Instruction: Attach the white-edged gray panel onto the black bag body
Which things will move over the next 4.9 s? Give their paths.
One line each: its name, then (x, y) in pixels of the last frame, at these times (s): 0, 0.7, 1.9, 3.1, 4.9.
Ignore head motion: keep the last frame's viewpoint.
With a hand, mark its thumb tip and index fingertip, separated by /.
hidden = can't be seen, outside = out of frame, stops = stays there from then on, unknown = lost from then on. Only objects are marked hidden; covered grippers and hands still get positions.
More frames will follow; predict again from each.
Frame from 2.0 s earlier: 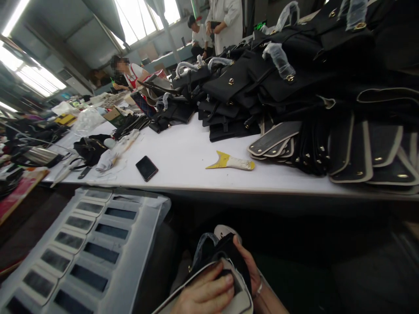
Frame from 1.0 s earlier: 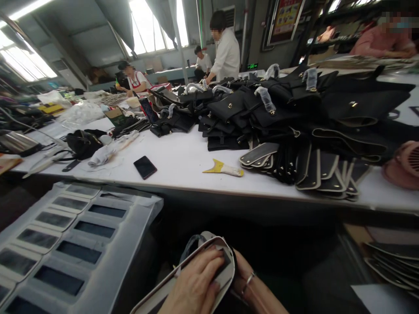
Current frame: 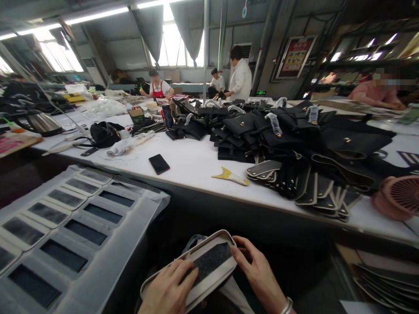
white-edged gray panel: (193, 272) (205, 268) (209, 259) (211, 253) (209, 259)
black bag body: (206, 298) (217, 289) (222, 277) (223, 268) (204, 265)
left hand: (183, 287)/(199, 275) (225, 233)/(233, 234) (223, 232)/(232, 240) (223, 233)/(232, 238) (217, 234)/(228, 239)
right hand: (233, 246)/(230, 241) (234, 245)/(233, 259) (234, 241)/(231, 256) (234, 242)/(226, 247) (223, 241)/(219, 237)

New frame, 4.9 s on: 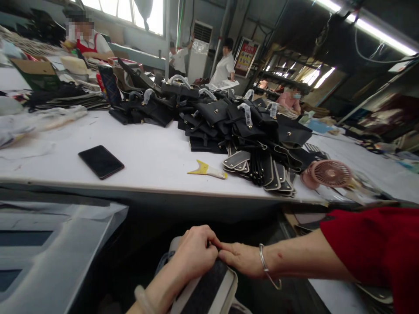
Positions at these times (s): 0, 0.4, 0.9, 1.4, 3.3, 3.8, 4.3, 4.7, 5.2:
white-edged gray panel: (204, 290) (199, 308) outside outside (204, 296) (204, 294) (205, 294) outside outside
black bag body: (200, 301) outside outside (169, 298) (185, 266) (185, 269) (175, 279) (182, 290) (182, 302)
left hand: (211, 251)/(222, 252) (220, 245)/(222, 250) unknown
right hand: (217, 256)/(207, 250) (220, 255)/(210, 260) (219, 265)/(204, 246) (216, 253)/(205, 228) unknown

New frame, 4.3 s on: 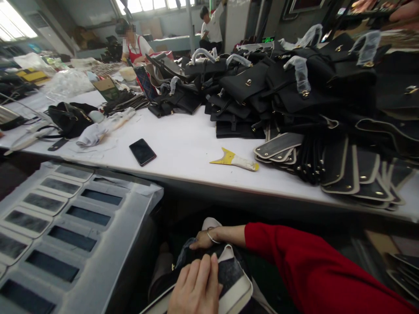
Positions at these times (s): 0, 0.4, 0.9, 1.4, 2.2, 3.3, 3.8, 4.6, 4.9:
white-edged gray panel: (208, 290) (188, 311) outside (189, 313) outside outside outside outside outside
black bag body: (193, 259) (190, 275) (186, 286) (174, 280) (183, 309) (165, 313) (162, 310) outside outside
left hand: (212, 278)/(216, 259) (212, 288)/(216, 261) (199, 297)/(210, 277) outside/(171, 304) outside outside/(160, 307) (149, 302)/(157, 281) outside/(141, 304) outside/(137, 313)
right hand: (191, 252)/(196, 251) (206, 246)/(207, 250) (212, 263)/(203, 262) (183, 274)/(181, 273) (174, 283)/(180, 278) outside outside outside outside

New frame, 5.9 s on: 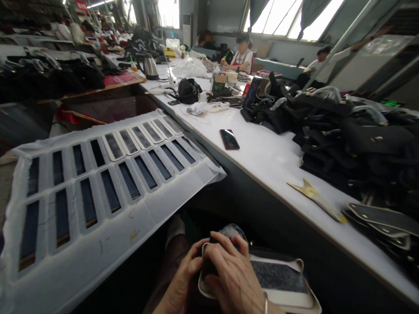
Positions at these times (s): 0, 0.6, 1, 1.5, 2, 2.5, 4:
white-edged gray panel: (257, 277) (258, 277) (258, 275) (256, 272) (255, 274) (255, 275) (241, 272)
black bag body: (254, 253) (243, 249) (245, 251) (243, 249) (239, 247) (234, 247) (242, 250)
left hand: (204, 257)/(212, 240) (204, 252)/(206, 238) (205, 251)/(208, 246) (206, 250)/(211, 241) (207, 251)/(209, 240) (205, 251)/(207, 242) (209, 246)/(203, 231)
right hand: (219, 276)/(206, 265) (232, 234)/(223, 235) (218, 239)/(207, 247) (218, 244)/(204, 241) (241, 252)/(225, 239) (231, 249)/(217, 236) unknown

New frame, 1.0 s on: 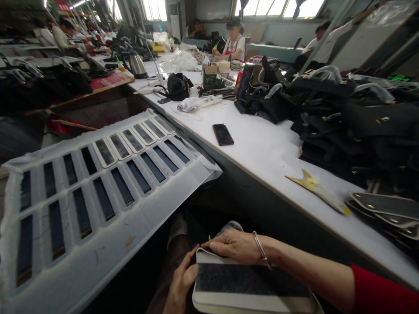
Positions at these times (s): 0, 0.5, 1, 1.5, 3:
white-edged gray panel: (252, 281) (249, 279) (248, 281) (249, 281) (237, 275)
black bag body: (239, 255) (236, 254) (231, 252) (227, 252) (238, 252)
left hand: (197, 258)/(203, 250) (197, 258)/(204, 245) (197, 259)/(202, 245) (196, 258)/(201, 247) (201, 252)/(197, 234)
right hand: (208, 246)/(199, 253) (207, 252)/(196, 247) (232, 259)/(217, 244) (222, 256)/(209, 240) unknown

